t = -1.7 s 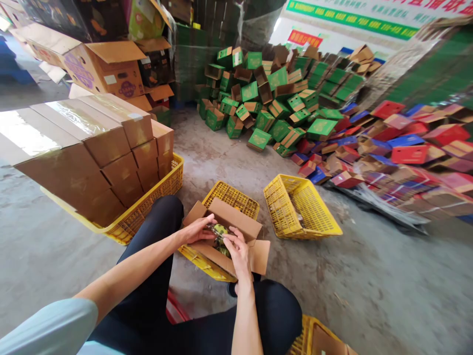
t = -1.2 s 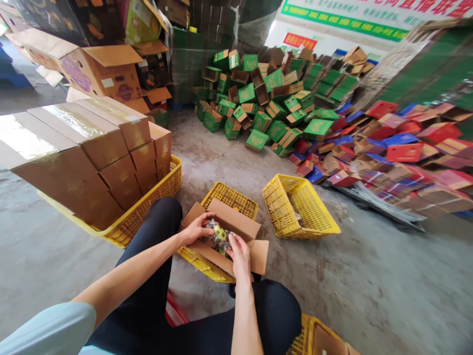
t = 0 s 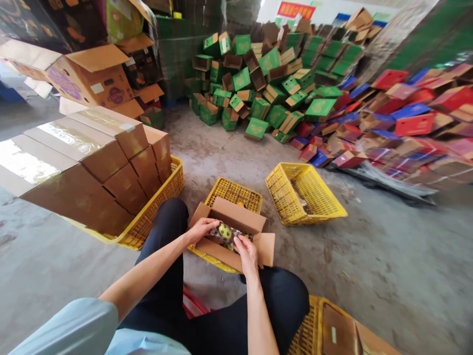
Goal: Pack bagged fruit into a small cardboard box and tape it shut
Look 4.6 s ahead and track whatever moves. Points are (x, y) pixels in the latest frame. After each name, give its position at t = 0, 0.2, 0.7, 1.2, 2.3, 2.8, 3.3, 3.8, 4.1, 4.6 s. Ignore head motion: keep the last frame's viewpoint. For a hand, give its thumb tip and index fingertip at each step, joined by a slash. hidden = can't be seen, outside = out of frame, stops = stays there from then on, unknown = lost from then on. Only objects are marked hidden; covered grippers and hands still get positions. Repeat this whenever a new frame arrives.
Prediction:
green fruit in dotted bag: (225, 233) (225, 237) (226, 227) (226, 222) (215, 221) (216, 226) hidden hidden hidden hidden
green fruit in dotted bag: hidden hidden hidden hidden (227, 233) (236, 226) stops
left hand: (220, 223)/(223, 225) (221, 227)/(223, 224) (221, 220)/(221, 222) (221, 214)/(219, 215) (217, 226)/(216, 215) (213, 234)/(218, 219) (229, 238)/(225, 213) (235, 233)/(231, 221) (228, 224)/(228, 227) (229, 221)/(228, 228)
right hand: (234, 237)/(234, 235) (234, 238)/(234, 236) (234, 229)/(233, 229) (235, 222)/(233, 225) (232, 231)/(227, 228) (241, 222)/(240, 222) (239, 222)/(240, 222) (237, 225)/(235, 220) (243, 221)/(243, 223) (246, 219)/(244, 219)

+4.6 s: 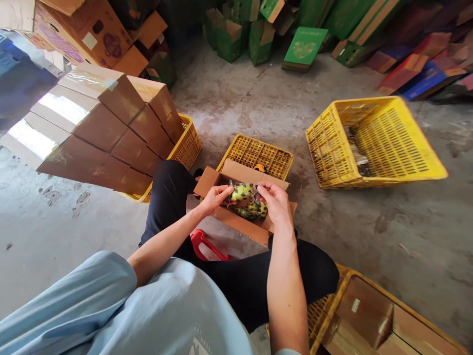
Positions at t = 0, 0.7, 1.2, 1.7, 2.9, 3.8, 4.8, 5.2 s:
left hand: (235, 187)/(236, 194) (234, 188)/(235, 191) (235, 187)/(234, 192) (232, 184)/(230, 191) (247, 199)/(246, 184) (241, 193)/(236, 193) (241, 194)/(239, 187) (245, 198)/(242, 181)
right hand: (258, 186)/(258, 184) (260, 189)/(261, 187) (261, 192)/(264, 194) (263, 193)/(265, 191) (265, 190)/(264, 191) (267, 190)/(267, 189) (262, 191)/(263, 182) (257, 195)/(260, 180)

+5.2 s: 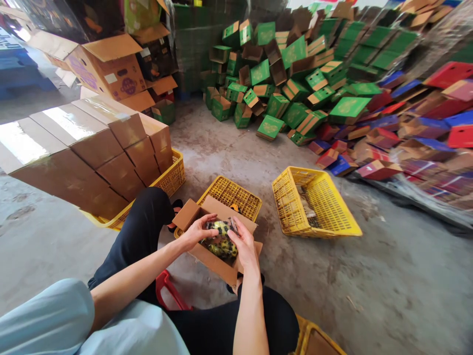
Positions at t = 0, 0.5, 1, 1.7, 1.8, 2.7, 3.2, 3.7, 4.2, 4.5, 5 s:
green fruit in dotted bag: (222, 230) (206, 226) (206, 227) hidden hidden hidden hidden hidden hidden hidden hidden
green fruit in dotted bag: hidden hidden (216, 243) (220, 232) (220, 231) (222, 225) (222, 227) (220, 227) (218, 228) (208, 229) hidden
left hand: (219, 231)/(218, 215) (205, 223)/(202, 219) (202, 225)/(201, 219) (210, 217)/(215, 216) (216, 220)/(220, 220) (217, 213)/(220, 217) (215, 214)/(219, 219) (219, 229)/(218, 211) (214, 217)/(216, 219) (206, 222)/(207, 218) (208, 228)/(211, 224)
right hand: (229, 229)/(233, 216) (225, 236)/(222, 232) (222, 248)/(213, 244) (234, 230)/(231, 228) (233, 230)/(231, 227) (237, 226)/(235, 222) (231, 230)/(230, 225) (234, 226)/(232, 223) (239, 224)/(233, 225) (234, 235)/(229, 236) (230, 239)/(224, 243)

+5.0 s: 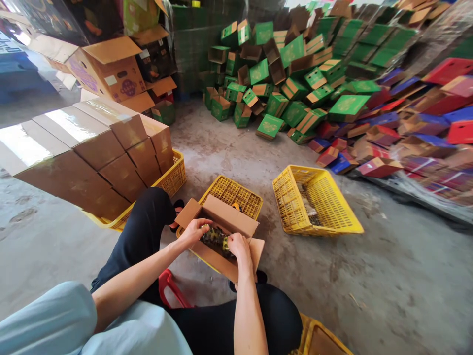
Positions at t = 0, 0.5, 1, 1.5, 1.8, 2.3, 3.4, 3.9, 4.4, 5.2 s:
green fruit in dotted bag: (224, 241) (225, 231) (226, 231) (226, 235) (226, 230) (226, 229) (226, 227) (224, 231) (228, 228) (222, 232)
left hand: (210, 228)/(213, 223) (225, 228)/(228, 226) (228, 231)/(231, 226) (228, 236)/(229, 228) (226, 235)/(226, 225) (228, 235)/(225, 224) (221, 225)/(220, 216) (221, 222)/(219, 224) (216, 218)/(215, 219) (221, 225)/(222, 225)
right hand: (232, 238)/(227, 242) (239, 227)/(235, 227) (234, 226)/(232, 228) (229, 228)/(227, 225) (237, 225)/(235, 225) (239, 225)/(235, 222) (238, 225)/(236, 215) (234, 226)/(230, 223) (239, 224)/(235, 221) (232, 224)/(231, 217)

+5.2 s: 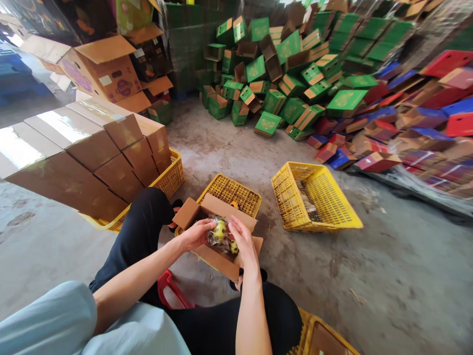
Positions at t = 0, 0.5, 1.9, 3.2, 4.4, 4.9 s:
green fruit in dotted bag: (220, 230) (221, 225) (226, 231) (223, 227) (232, 248) hidden
left hand: (218, 223)/(220, 223) (218, 225)/(217, 223) (218, 233)/(218, 223) (218, 231)/(218, 221) (233, 254)/(234, 249) (237, 233)/(233, 236)
right hand: (229, 222)/(229, 215) (236, 221)/(231, 224) (237, 228)/(235, 226) (239, 225)/(237, 220) (252, 236)/(247, 228) (240, 242)/(232, 238)

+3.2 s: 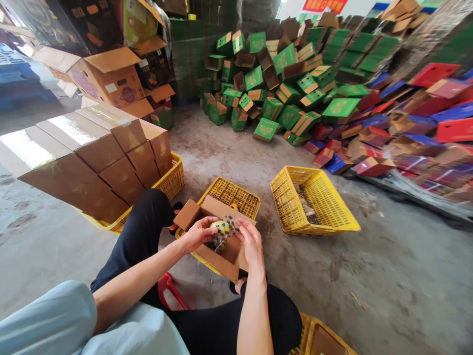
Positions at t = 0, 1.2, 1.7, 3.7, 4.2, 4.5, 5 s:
green fruit in dotted bag: (224, 227) (232, 249) hidden hidden hidden hidden hidden
left hand: (219, 229)/(219, 220) (233, 255)/(234, 250) (236, 234)/(233, 237) unknown
right hand: (239, 225)/(237, 220) (251, 236)/(246, 228) (240, 242)/(233, 238) (215, 239)/(212, 231) (213, 240)/(212, 232) (218, 239)/(214, 235) (213, 243)/(215, 233)

